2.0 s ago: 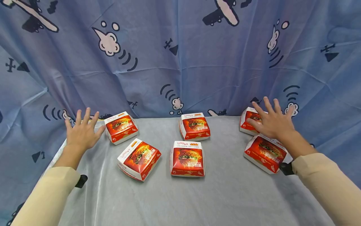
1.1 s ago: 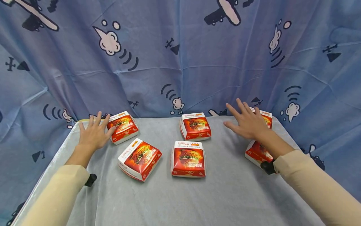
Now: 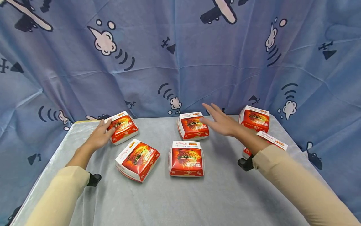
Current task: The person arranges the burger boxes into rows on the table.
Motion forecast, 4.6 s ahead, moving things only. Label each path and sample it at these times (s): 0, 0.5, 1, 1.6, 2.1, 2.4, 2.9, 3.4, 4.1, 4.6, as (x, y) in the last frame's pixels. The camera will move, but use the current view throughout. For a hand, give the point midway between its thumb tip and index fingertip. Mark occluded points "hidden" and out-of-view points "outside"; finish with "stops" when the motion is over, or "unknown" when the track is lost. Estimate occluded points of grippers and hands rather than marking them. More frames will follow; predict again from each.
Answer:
red and white burger box: (121, 127) (126, 127) (130, 127) (137, 126) (141, 127) (144, 126) (150, 125) (153, 126) stops
left hand: (120, 123) (125, 124) (129, 124) (135, 124) (140, 124) (143, 123) (148, 123) (151, 123) (153, 124) (154, 126)
right hand: (207, 111) (201, 110) (192, 111) (185, 112) (178, 115) (175, 117) (172, 118) (167, 123) stops

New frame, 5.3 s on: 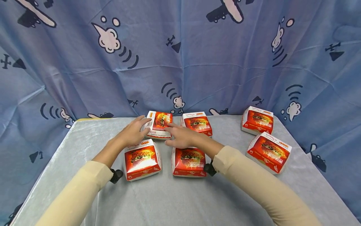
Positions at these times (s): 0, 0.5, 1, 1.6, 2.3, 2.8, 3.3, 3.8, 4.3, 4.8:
left hand: (157, 124) (159, 125) (159, 126) (158, 126) (154, 126) (154, 126) (151, 127) (151, 127) (150, 128) (149, 129)

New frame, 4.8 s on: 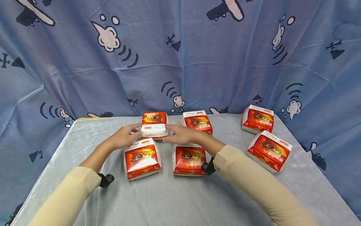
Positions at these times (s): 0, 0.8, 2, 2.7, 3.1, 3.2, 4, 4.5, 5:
red and white burger box: (142, 158) (143, 159) (158, 160) (159, 160) (157, 161) stops
red and white burger box: (190, 158) (190, 158) (194, 157) (196, 156) stops
left hand: (149, 128) (144, 144) (160, 146) (160, 146) (161, 146) (161, 147) (158, 151) (160, 145) (161, 149)
right hand: (170, 131) (176, 138) (170, 154) stops

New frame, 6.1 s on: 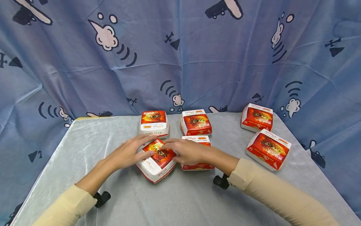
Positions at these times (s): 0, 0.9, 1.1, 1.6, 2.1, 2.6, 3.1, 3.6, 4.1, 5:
left hand: (162, 145) (158, 150) (157, 150) (155, 148) (155, 146) (154, 145) (154, 144) (154, 144) (158, 140) (198, 159)
right hand: (173, 154) (171, 151) (171, 151) (170, 150) (170, 149) (170, 148) (169, 148) (169, 148) (182, 138) (203, 139)

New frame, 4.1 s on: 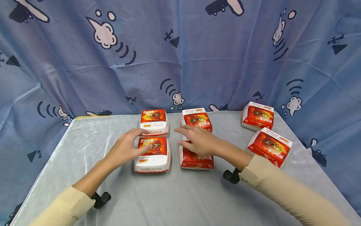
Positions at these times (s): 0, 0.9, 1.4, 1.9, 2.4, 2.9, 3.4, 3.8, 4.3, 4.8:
left hand: (158, 139) (198, 158) (197, 159) (194, 157) (193, 154) (196, 154) (196, 159) (193, 157) stops
right hand: (182, 137) (203, 138) (203, 137) (202, 139) (200, 138) (201, 140) (201, 140) (200, 141) (202, 142) (202, 139)

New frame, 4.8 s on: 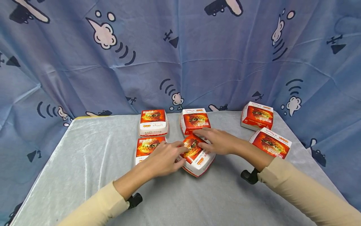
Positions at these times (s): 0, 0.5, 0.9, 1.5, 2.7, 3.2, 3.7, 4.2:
left hand: (193, 155) (193, 153) (195, 152) (195, 150) (193, 149) (191, 139) (195, 132) (197, 132)
right hand: (202, 139) (202, 140) (202, 141) (203, 141) (202, 140) (206, 127) (212, 121) (210, 123)

